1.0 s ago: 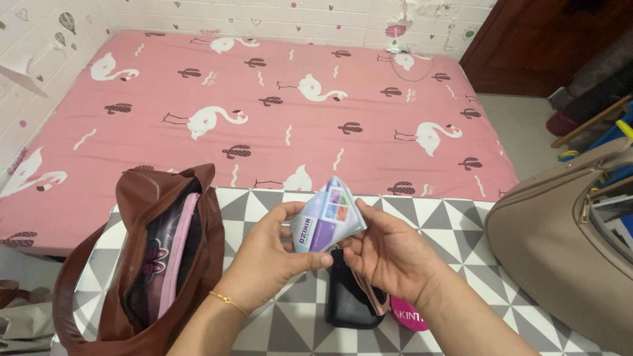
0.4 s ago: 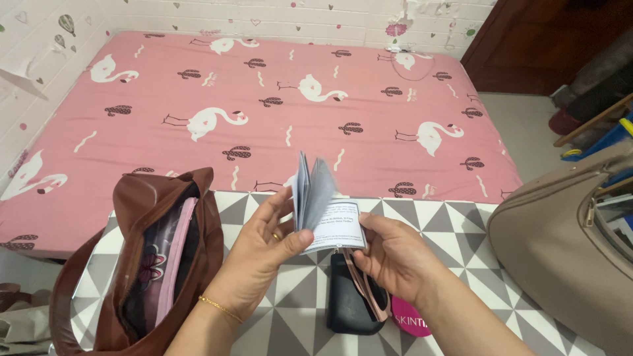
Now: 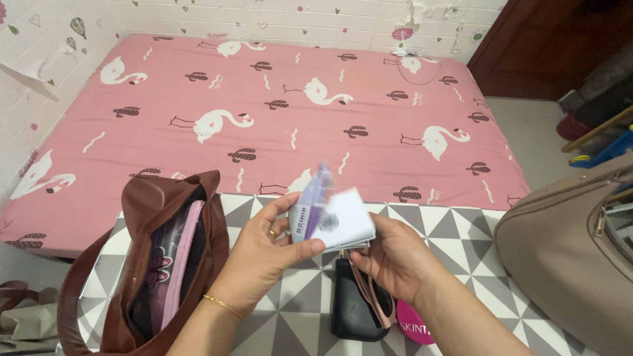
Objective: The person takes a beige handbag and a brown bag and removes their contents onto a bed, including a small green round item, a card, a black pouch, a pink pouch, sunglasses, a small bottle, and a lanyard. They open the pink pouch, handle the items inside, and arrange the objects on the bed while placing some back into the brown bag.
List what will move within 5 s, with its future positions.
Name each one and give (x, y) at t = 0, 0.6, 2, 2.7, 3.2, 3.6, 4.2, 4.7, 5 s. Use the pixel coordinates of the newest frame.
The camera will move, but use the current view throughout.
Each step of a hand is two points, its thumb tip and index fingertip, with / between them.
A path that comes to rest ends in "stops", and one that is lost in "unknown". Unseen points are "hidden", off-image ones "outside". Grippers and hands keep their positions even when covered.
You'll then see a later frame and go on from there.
small purple and white booklet: (331, 218) (322, 221) (312, 212) (316, 210) (320, 223) (314, 230) (303, 222) (258, 235) (193, 248)
brown shoulder bag: (165, 267) (165, 267) (165, 267) (165, 267) (165, 267) (165, 267) (165, 267) (166, 280) (139, 292)
left hand: (320, 245)/(303, 200) (334, 224)/(300, 198) (265, 198)/(304, 185) (266, 194)/(307, 185) (308, 214)/(304, 194) (293, 221)/(292, 204) (287, 221)/(274, 196) (148, 253)/(160, 241) (108, 266)/(121, 240)
right hand: (366, 212)/(345, 222) (350, 212)/(336, 218) (369, 206)/(354, 212) (366, 205)/(349, 212) (360, 200)/(335, 212) (325, 232)/(319, 223) (303, 233)/(313, 218) (277, 229)/(282, 207) (220, 227)/(224, 214)

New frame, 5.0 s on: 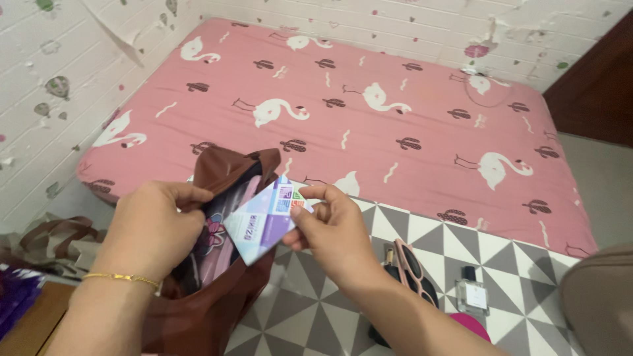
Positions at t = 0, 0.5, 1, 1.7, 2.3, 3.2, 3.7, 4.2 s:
small purple and white booklet: (266, 220) (229, 213) hidden hidden hidden hidden hidden hidden
pink sunglasses: (414, 274) (414, 274) (418, 273) (424, 273) (417, 229) (401, 209) (387, 214) (384, 223)
brown shoulder bag: (216, 247) (223, 234) (239, 219) stops
left hand: (193, 218)/(205, 198) (205, 202)/(209, 194) (317, 216)/(315, 207) (415, 286)/(395, 256) (397, 228)/(401, 229) (368, 227)/(363, 185) (356, 198)/(360, 185) (366, 201)/(369, 188)
right hand: (294, 206)/(297, 195) (234, 217)/(234, 206) (348, 205)/(344, 200) (393, 259)/(418, 272) (411, 206)/(405, 218) (428, 205)/(416, 206) (404, 231)/(399, 229) (381, 219)/(387, 239)

